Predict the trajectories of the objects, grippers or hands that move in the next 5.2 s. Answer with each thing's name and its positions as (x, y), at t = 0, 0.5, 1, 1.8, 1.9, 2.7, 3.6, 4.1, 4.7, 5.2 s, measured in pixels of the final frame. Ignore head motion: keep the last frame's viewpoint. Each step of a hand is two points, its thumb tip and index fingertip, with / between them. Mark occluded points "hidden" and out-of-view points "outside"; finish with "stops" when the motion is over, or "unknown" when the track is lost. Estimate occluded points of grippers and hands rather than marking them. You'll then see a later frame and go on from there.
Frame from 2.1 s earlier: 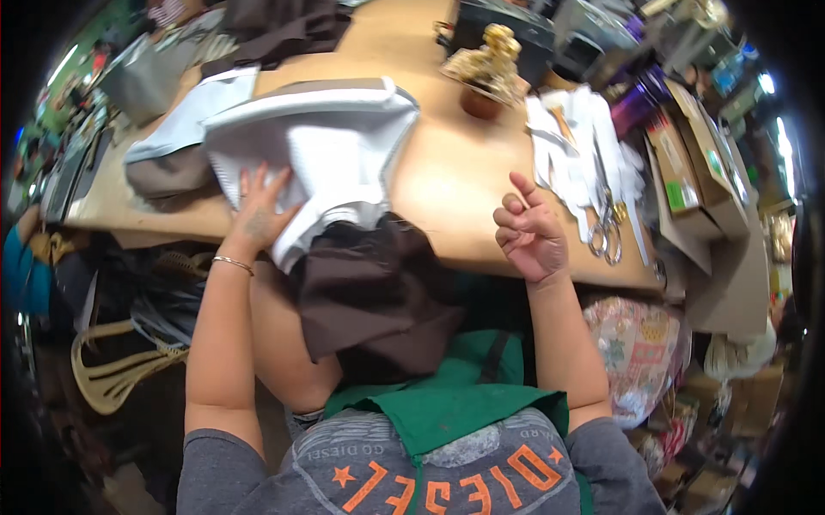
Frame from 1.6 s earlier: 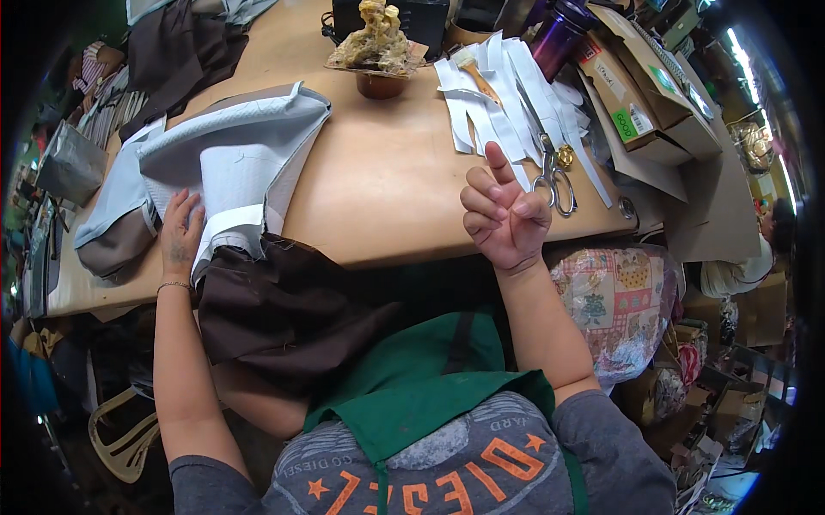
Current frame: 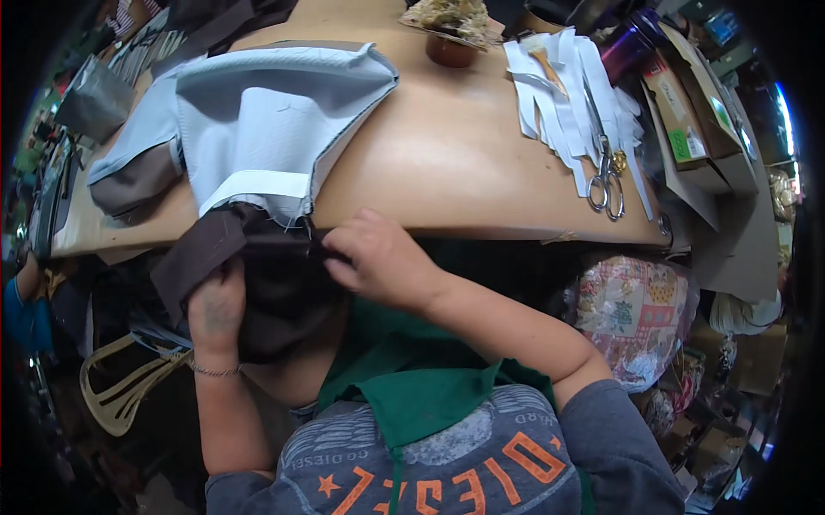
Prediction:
white inside-out bag with dark brown lining: (264, 167) (271, 169) (262, 165) (276, 168) (277, 166) (268, 182) (248, 181) (268, 197) (256, 183) (255, 182)
left hand: (246, 264)/(247, 270) (350, 277)/(346, 301) (281, 244)/(275, 223) (315, 266)/(302, 231) (320, 266)/(306, 230) (333, 236)/(301, 249) (193, 273)/(164, 245) (246, 220)/(262, 207) (250, 211)/(259, 197) (249, 207)/(263, 200)
right hand: (334, 266)/(334, 249) (362, 265)/(350, 251) (343, 274)/(342, 263) (346, 275)/(350, 265) (345, 274)/(348, 262) (323, 312)/(322, 301) (457, 48)/(446, 59) (345, 160)/(327, 121) (293, 223)/(283, 212) (295, 238)/(292, 227)

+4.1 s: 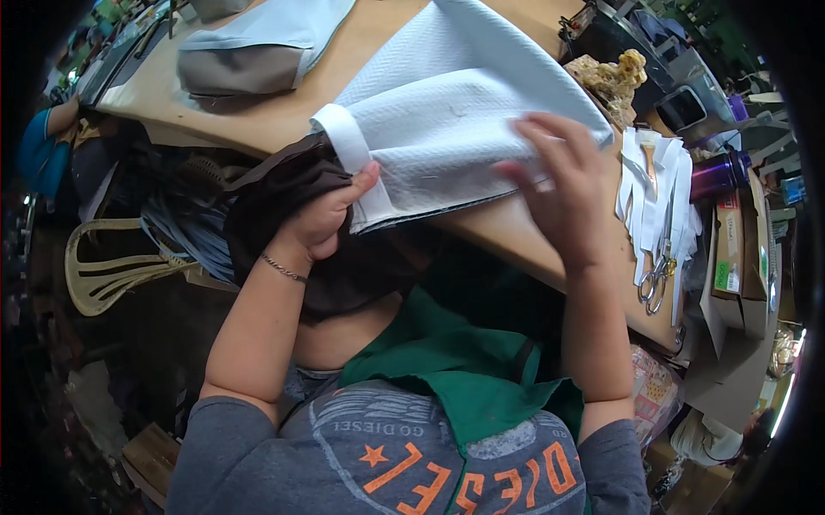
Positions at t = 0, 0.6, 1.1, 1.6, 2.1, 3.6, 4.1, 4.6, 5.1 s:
white inside-out bag with dark brown lining: (400, 154) (403, 136) (405, 135) (413, 138) (409, 136) (422, 150) (420, 154) (430, 148) (433, 137)
left hand: (370, 165)/(384, 160) (377, 158)/(385, 149) (381, 154)/(392, 154) (385, 162)/(394, 156) (409, 202)/(404, 187) (428, 233)/(423, 225) (430, 234)/(424, 218) (422, 226)/(401, 206) (442, 209)/(422, 199)
right hand: (504, 166)/(515, 126) (431, 194)/(429, 179) (426, 209)/(428, 197) (424, 207)/(441, 199) (442, 199)/(459, 194) (461, 234)/(465, 226) (457, 234)/(463, 232) (472, 216)/(475, 211) (467, 209)/(470, 200)

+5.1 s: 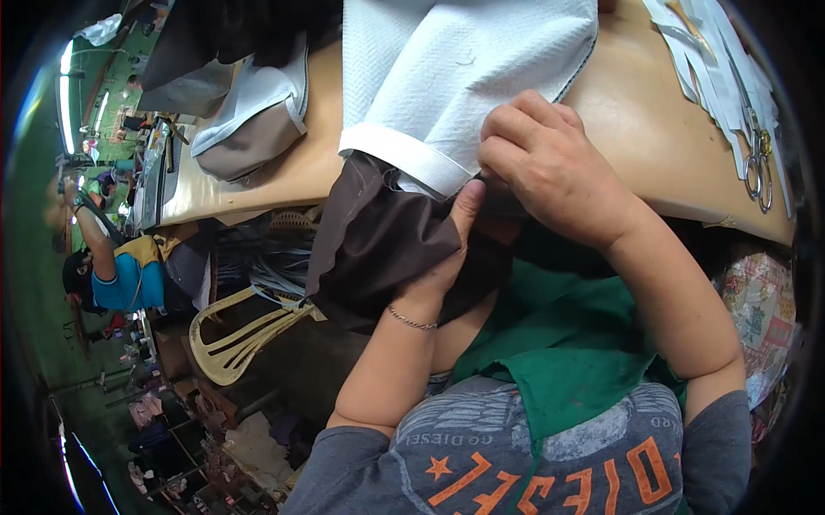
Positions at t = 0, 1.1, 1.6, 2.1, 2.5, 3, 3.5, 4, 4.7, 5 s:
white inside-out bag with dark brown lining: (428, 118) (426, 115) (421, 118) (415, 117) (412, 115) (406, 133) (304, 81) (441, 115) (477, 126) (470, 125)
left hand: (478, 186)/(462, 180) (470, 184)/(455, 156) (473, 191)/(452, 170) (431, 208)/(402, 156) (461, 184)/(433, 153) (441, 215)/(396, 167) (217, 119)/(197, 136) (412, 143)/(372, 133) (517, 221)/(513, 186) (495, 186)/(480, 129)
right hand: (502, 174)/(500, 163) (500, 162)/(500, 150) (501, 164)/(501, 152) (484, 143)/(492, 130) (486, 142)/(482, 130) (543, 82)/(554, 38) outside (590, 37)/(608, 45) (627, 46)/(646, 50) (630, 45)/(649, 52)

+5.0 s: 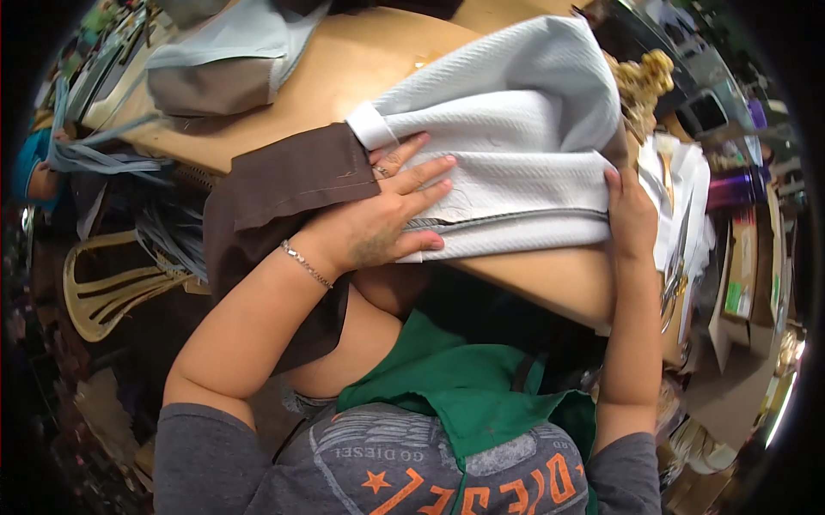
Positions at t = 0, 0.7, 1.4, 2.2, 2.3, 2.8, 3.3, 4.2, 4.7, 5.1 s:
white inside-out bag with dark brown lining: (432, 174) (432, 160) (435, 159) (431, 157) (434, 159) (434, 161) (436, 162) (435, 169) (428, 167) (423, 165)
left hand: (433, 244)/(445, 187) (436, 252)/(458, 176) (442, 245)/(458, 187) (435, 243)/(455, 189) (433, 248)/(452, 193) (437, 247)/(454, 185) (441, 255)/(452, 186) (435, 249)/(453, 187) (540, 308)/(541, 224) (429, 295)/(445, 229)
right hand: (608, 171)/(620, 183) (467, 249)/(456, 220) (492, 239)/(503, 225) (457, 246)/(453, 222) (457, 247)/(450, 221) (456, 250)/(452, 218) (468, 243)/(481, 216) (430, 265)/(453, 223) (497, 265)/(515, 218) (497, 265)/(520, 224)

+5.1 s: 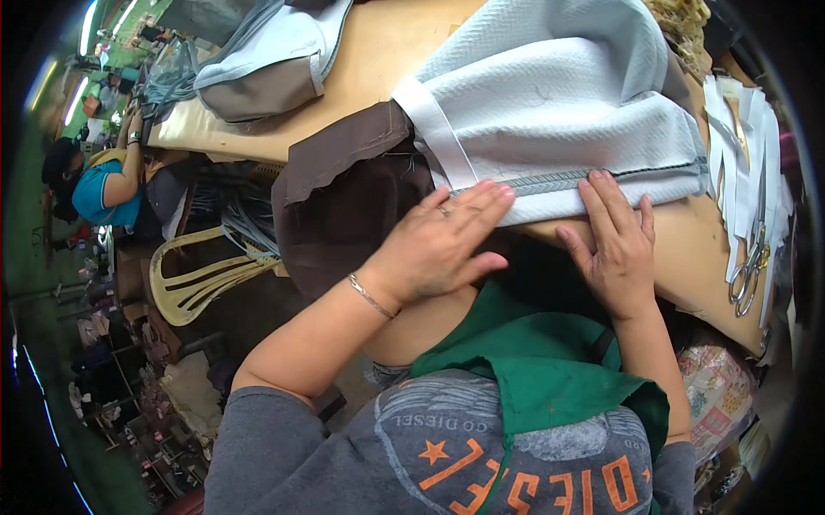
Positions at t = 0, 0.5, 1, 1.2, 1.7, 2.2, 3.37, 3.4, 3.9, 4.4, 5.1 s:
white inside-out bag with dark brown lining: (477, 131) (476, 127) (474, 121) (481, 130) (473, 131) (499, 154) (532, 166) (536, 172) (535, 199) (542, 228) (551, 256)
left hand: (497, 264)/(507, 194) (390, 269)/(383, 268) (372, 274)/(363, 246) (349, 254)/(341, 228) (422, 281)/(434, 288) (434, 227)/(433, 188) (479, 269)/(483, 228) (484, 274)/(491, 231) (490, 267)/(488, 219) (456, 251)/(450, 213) (446, 314)/(447, 278)
right hand: (568, 231)/(587, 184) (493, 279)/(506, 265) (417, 264)/(418, 260) (432, 268)/(438, 254) (439, 283)/(450, 274) (482, 318)/(479, 303) (492, 383)/(508, 367) (496, 387)/(509, 372) (478, 389)/(492, 371) (692, 138)/(708, 134) (691, 137)/(701, 130)

